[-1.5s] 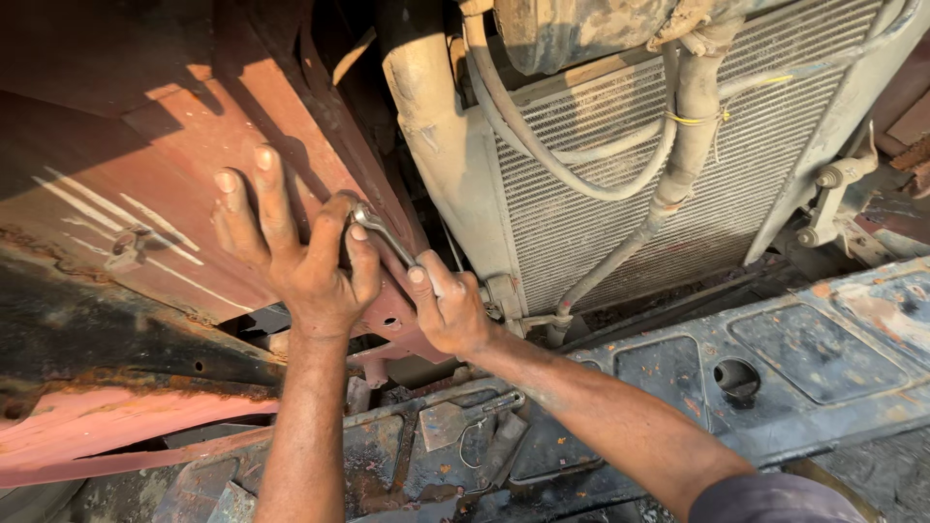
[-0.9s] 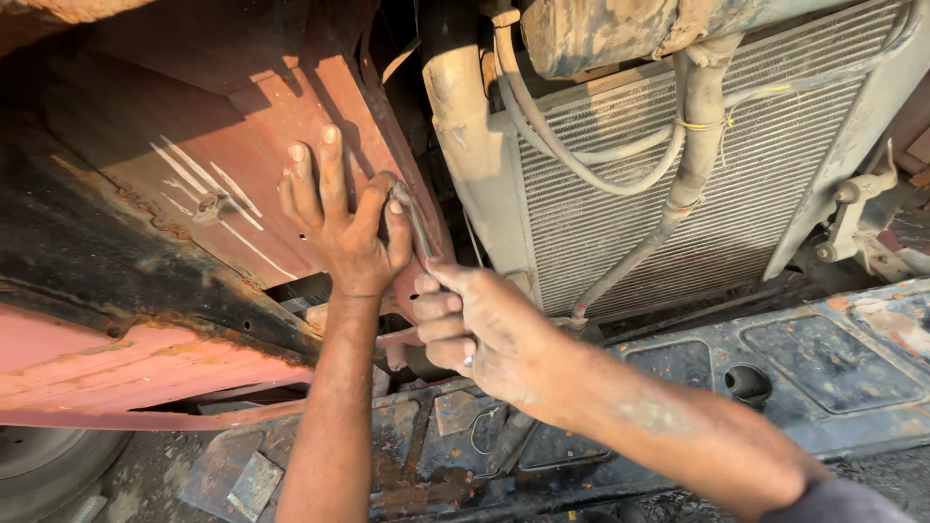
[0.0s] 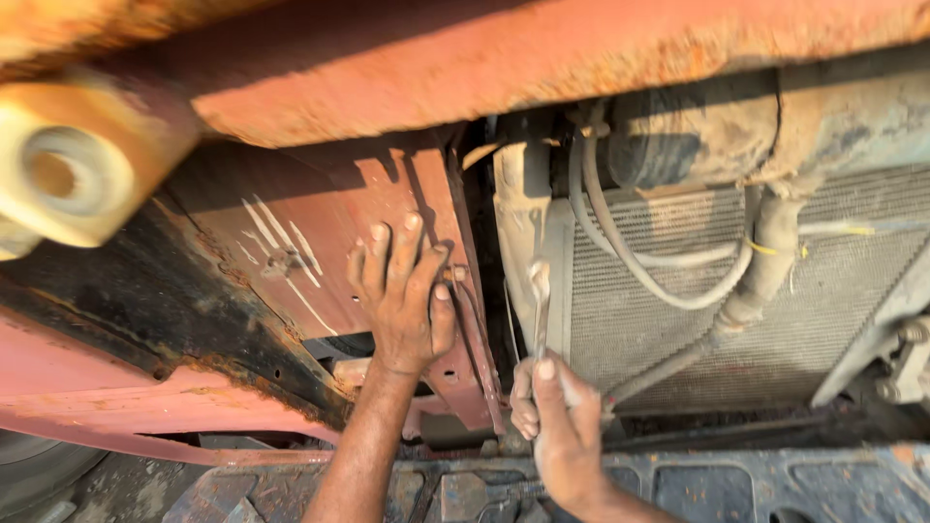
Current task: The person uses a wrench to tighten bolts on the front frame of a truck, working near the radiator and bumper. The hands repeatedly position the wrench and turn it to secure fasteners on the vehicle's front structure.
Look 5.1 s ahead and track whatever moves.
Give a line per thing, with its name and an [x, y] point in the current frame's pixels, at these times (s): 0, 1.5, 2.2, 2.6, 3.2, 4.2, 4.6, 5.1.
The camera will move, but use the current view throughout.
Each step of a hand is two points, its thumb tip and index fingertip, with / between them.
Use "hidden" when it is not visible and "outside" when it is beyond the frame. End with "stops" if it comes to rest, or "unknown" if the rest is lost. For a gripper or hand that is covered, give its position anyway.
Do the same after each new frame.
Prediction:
silver offset ring wrench: [541, 346] [492, 351] [482, 348] [482, 349] [477, 314] [521, 373] [497, 354] [502, 359]
left hand: [438, 283]/[442, 245] [438, 279]/[454, 260] [441, 277]/[454, 262] [439, 278]/[451, 262] [437, 281]/[445, 262] [440, 284]/[449, 263] stops
right hand: [549, 356]/[517, 388] [497, 347]/[491, 373] [494, 345]/[489, 376] [492, 345]/[486, 389] [487, 330]/[482, 353] [538, 395]/[529, 423] [505, 345]/[490, 363] [509, 347]/[492, 360]

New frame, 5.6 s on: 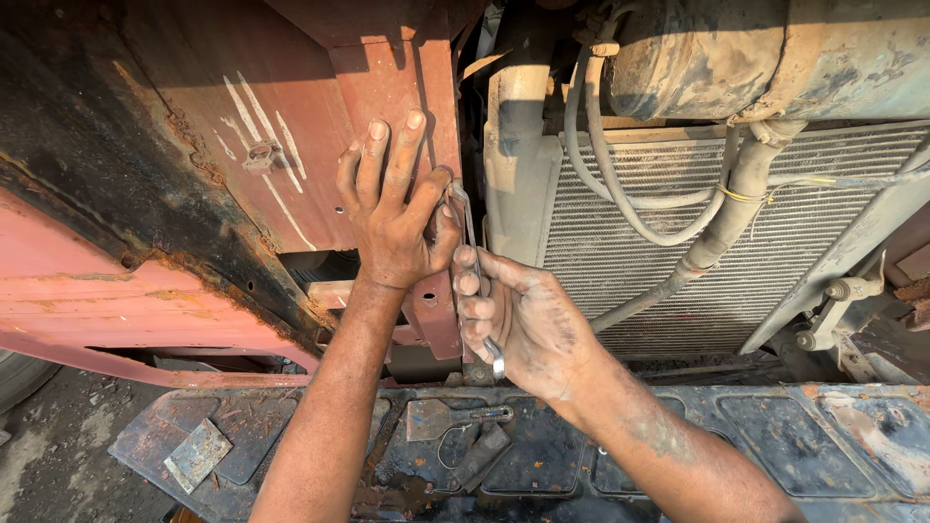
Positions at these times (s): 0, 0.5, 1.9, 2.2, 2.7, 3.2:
silver offset ring wrench: [477, 266] [462, 253] [433, 230] [424, 236] [457, 248] [460, 264]
left hand: [444, 201]/[446, 178] [431, 191]/[428, 187] unknown
right hand: [482, 256]/[469, 261] [471, 245]/[463, 251] [417, 230]/[411, 240] [408, 240]/[403, 283] [440, 246]/[448, 288] [426, 287]/[436, 295]

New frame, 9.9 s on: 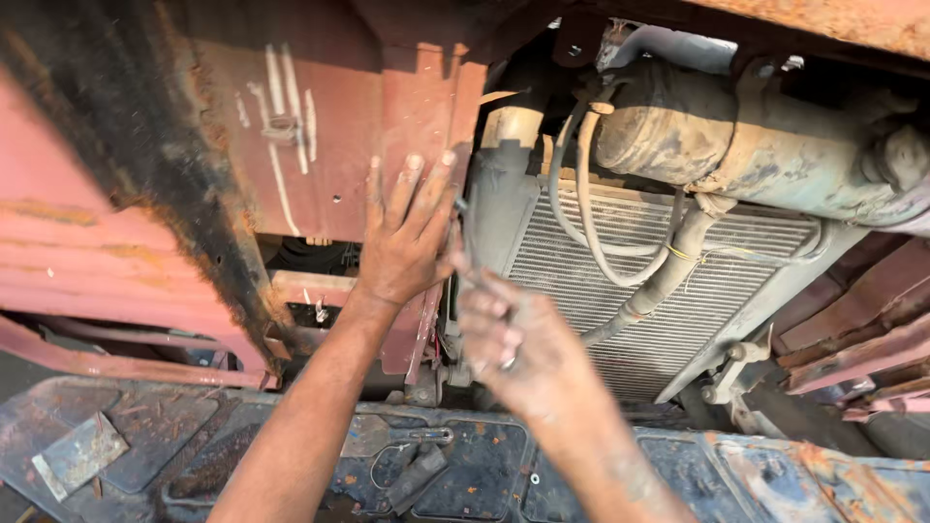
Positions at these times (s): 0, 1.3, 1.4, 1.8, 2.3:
silver offset ring wrench: [474, 276] [480, 256] [479, 259] [480, 256] [483, 237]
left hand: [457, 232]/[455, 185] [484, 203]/[483, 172] [480, 199]/[481, 167] [485, 198]/[492, 159] [476, 197]/[475, 160]
right hand: [492, 274]/[464, 260] [482, 237]/[473, 274] [482, 237]/[474, 273] [485, 235]/[475, 269] [493, 229]/[492, 264]

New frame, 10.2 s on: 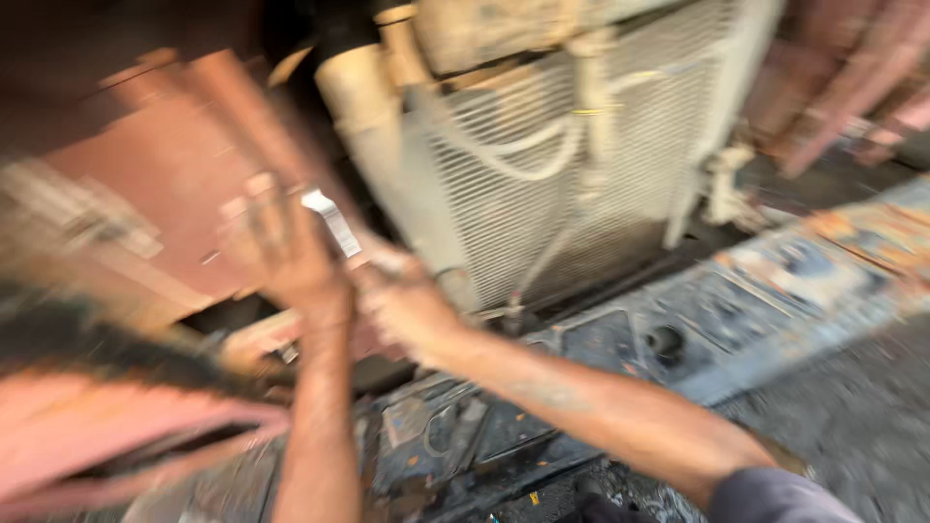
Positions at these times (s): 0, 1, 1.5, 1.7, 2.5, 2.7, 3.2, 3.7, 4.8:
silver offset ring wrench: [346, 240] [379, 260] [392, 243] [385, 255] [366, 266] [373, 263] [355, 237] [362, 243] [365, 243]
left hand: [313, 214]/[293, 185] [340, 219]/[304, 176] [323, 227]/[295, 178] [320, 215]/[299, 176] [325, 205]/[296, 177] [327, 209]/[289, 174] [336, 215]/[222, 191] [334, 209]/[221, 189] [309, 214]/[232, 185]
right hand: [353, 264]/[340, 228] [375, 237]/[350, 246] [370, 230]/[360, 209] [371, 242]/[352, 206] [341, 249]/[325, 203] [354, 251]/[350, 219] [359, 259]/[348, 215] [365, 265]/[356, 228] [358, 236]/[351, 196]

